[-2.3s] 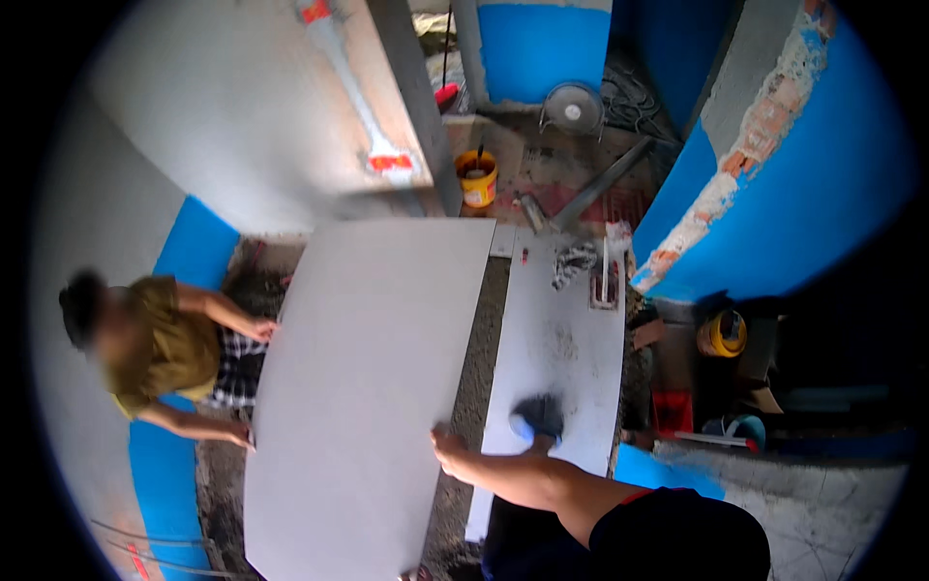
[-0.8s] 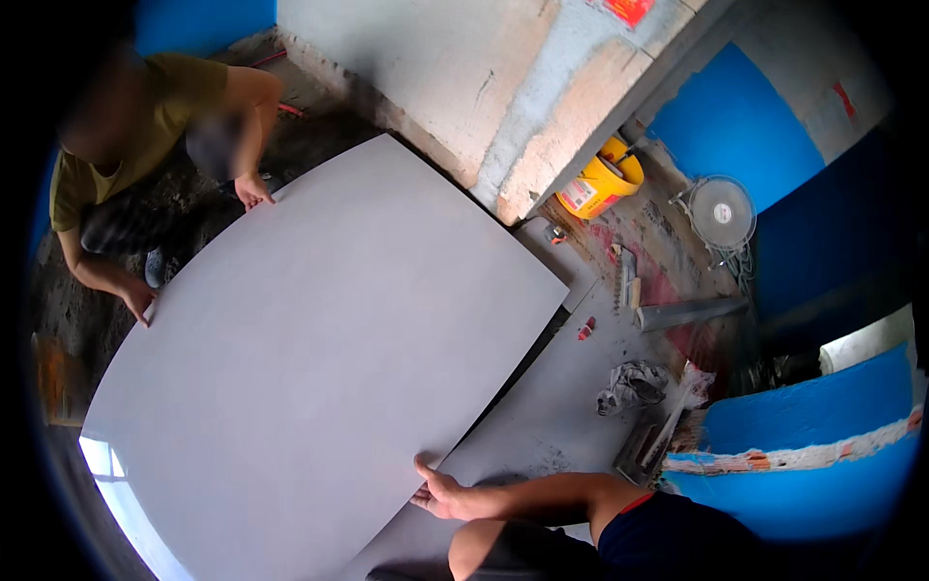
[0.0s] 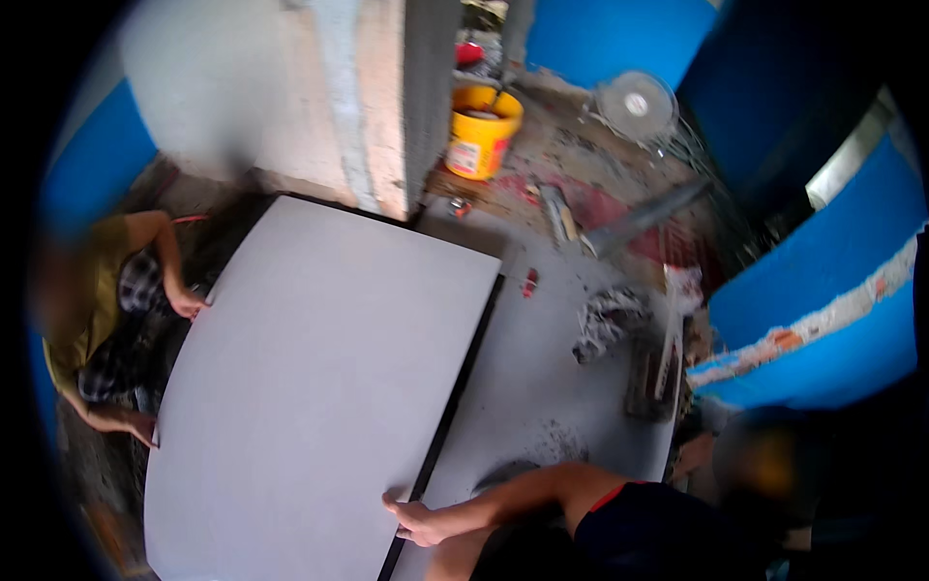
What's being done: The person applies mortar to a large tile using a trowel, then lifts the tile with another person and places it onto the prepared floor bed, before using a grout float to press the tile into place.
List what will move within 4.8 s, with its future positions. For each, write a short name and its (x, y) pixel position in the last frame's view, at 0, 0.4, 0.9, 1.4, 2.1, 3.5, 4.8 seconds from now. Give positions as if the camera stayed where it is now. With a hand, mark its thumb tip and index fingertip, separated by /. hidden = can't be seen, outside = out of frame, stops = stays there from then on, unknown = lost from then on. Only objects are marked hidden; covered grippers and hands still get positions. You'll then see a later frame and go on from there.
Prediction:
large grey tile: (305, 399) (296, 397) (292, 398) (307, 397) (310, 406) (266, 558) outside
right hand: (372, 497)/(386, 511) (365, 508)/(375, 523) (375, 501)/(389, 515) (385, 497)/(392, 510) (405, 497)/(399, 510) (373, 552)/(387, 569) (356, 572)/(398, 572)

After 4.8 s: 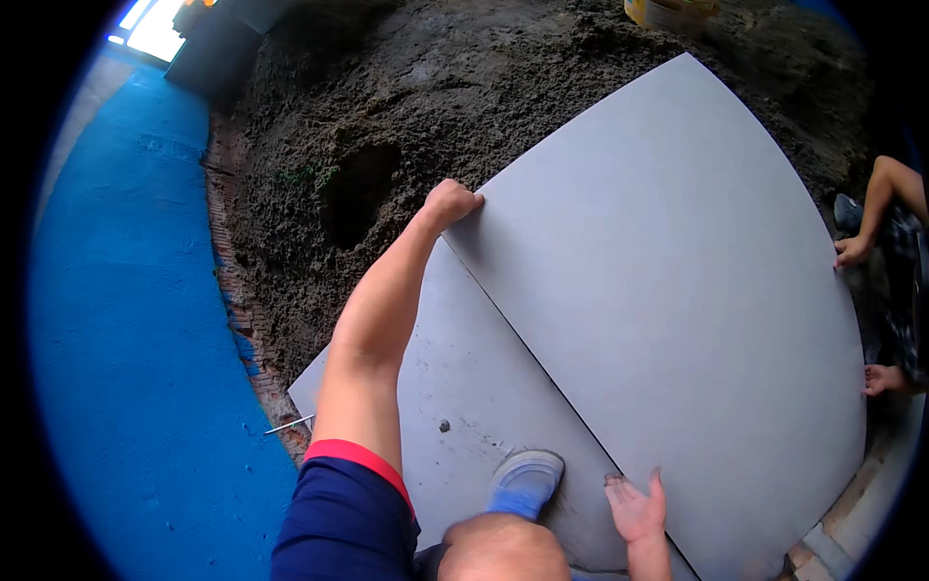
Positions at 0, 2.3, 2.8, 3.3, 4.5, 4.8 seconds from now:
large grey tile: (679, 312) (701, 357) (699, 358) (692, 361) (672, 309) (687, 312)
left hand: (481, 201)/(467, 206) (451, 195)/(445, 194) (451, 196)/(445, 194) (443, 194)/(440, 193) (476, 231)/(464, 225) (444, 208)/(433, 193)
right hand: (662, 470)/(620, 476) (766, 576)/(759, 580) outside outside outside outside

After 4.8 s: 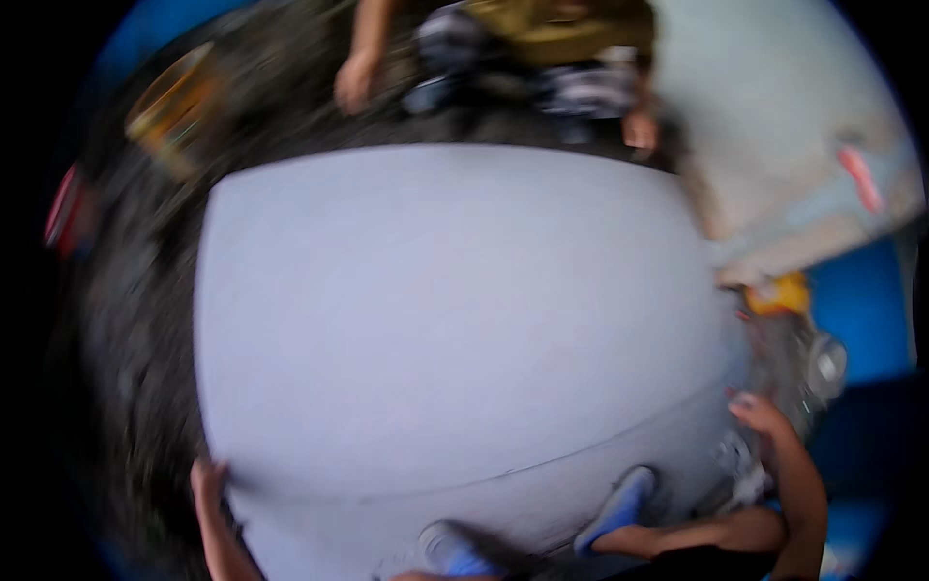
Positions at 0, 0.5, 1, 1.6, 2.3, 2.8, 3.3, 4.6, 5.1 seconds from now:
crumpled grey rag: (743, 468) (743, 468) (732, 465) (737, 466) (696, 463) (683, 448) (683, 457) (676, 462) (681, 477)
left hand: (235, 460)/(221, 458) (264, 408)/(254, 400) (249, 378)/(237, 369) (654, 359)/(655, 342) (688, 447)/(689, 455) (689, 449)/(683, 455) (675, 437)/(692, 442) (687, 460)/(675, 461) (700, 467)/(696, 465)
right hand: (741, 412)/(742, 411) (756, 470)/(758, 468) (716, 475)/(742, 471) (734, 471)/(742, 469) (716, 462)/(715, 452) (691, 472)/(694, 453) (715, 453)/(713, 445) (688, 459)/(684, 461) (706, 454)/(694, 459)

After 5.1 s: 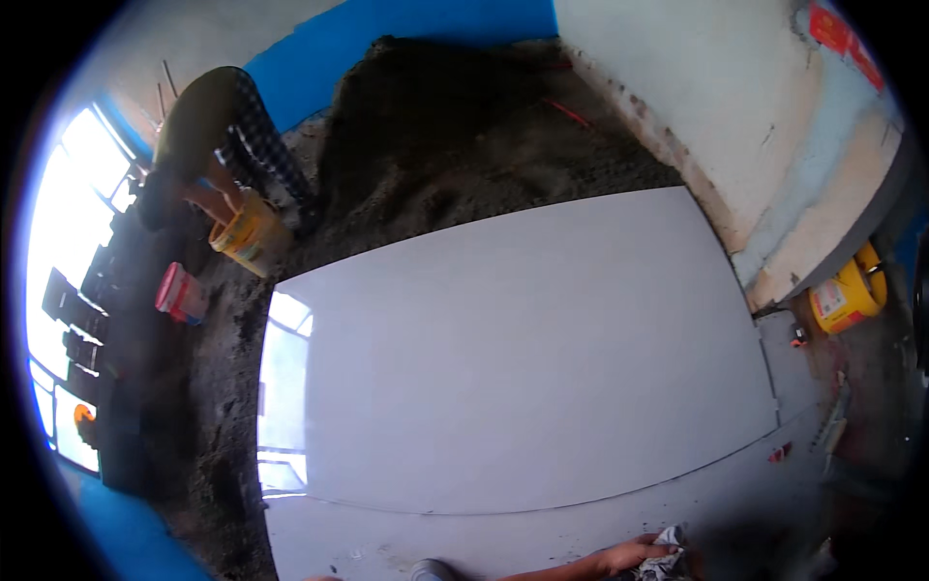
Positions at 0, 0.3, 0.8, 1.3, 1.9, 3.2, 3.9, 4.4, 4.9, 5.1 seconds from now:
crumpled grey rag: (665, 556) (665, 541) (675, 537) (671, 563) (719, 552) (719, 552) (719, 552) hidden hidden hidden
grout float with white handle: outside outside outside outside outside (789, 572) (677, 138) (628, 328) (648, 313) (651, 274)
left hand: (671, 552)/(678, 546) (670, 547)/(665, 538) (669, 538)/(666, 537) (655, 540)/(660, 539) (667, 533)/(673, 546) (482, 403)/(451, 381) (540, 405)/(517, 380) unknown
right hand: (701, 533)/(687, 536) (681, 539)/(668, 548) (680, 542)/(689, 523) (679, 554)/(679, 547) (658, 574)/(663, 564) outside/(814, 574) (653, 212)/(656, 226) (643, 345)/(644, 373) (661, 322)/(656, 346) (664, 291)/(659, 322)

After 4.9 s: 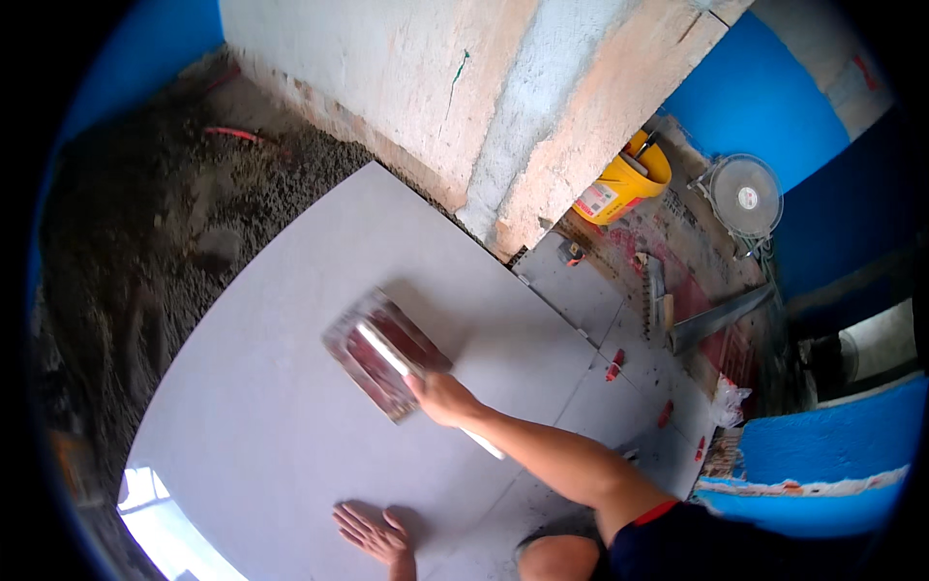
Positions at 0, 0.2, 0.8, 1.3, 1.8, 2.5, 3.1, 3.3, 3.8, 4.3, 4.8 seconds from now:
grout float with white handle: (386, 354) (364, 333) (400, 351) (403, 446) (385, 464) outside outside outside hidden hidden outside
right hand: (402, 369)/(415, 385) (380, 361)/(398, 381) (407, 370)/(417, 392) (450, 432)/(465, 431) (452, 406)/(481, 416) (214, 561)/(239, 567) (256, 568)/(276, 564) (253, 576)/(277, 578) unknown

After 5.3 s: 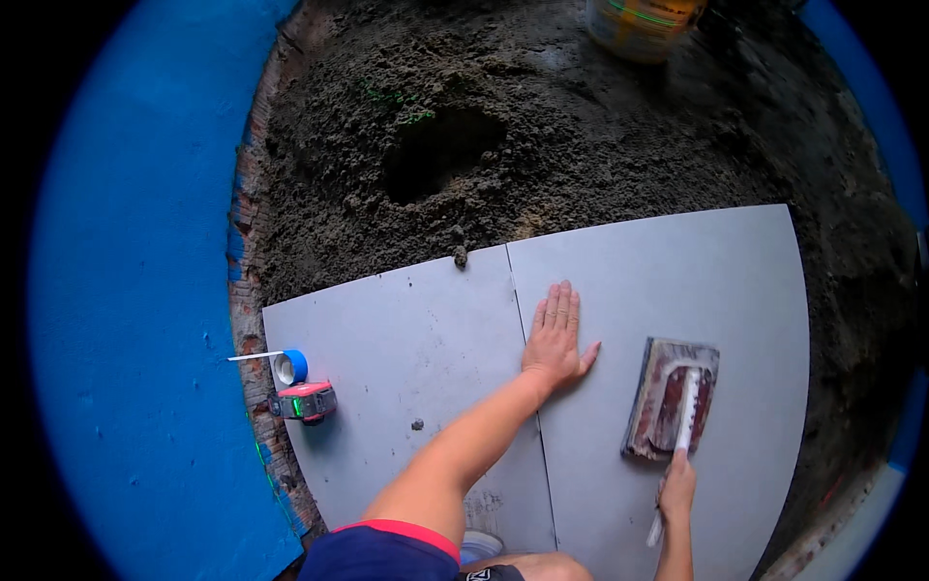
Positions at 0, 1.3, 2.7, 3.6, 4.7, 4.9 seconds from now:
grout float with white handle: (672, 399) outside outside outside outside outside
left hand: (599, 335)/(575, 285) outside (666, 419)/(660, 382) outside (613, 559)/(646, 544) (613, 556)/(646, 542)
right hand: (687, 448)/(674, 472) outside outside outside outside outside

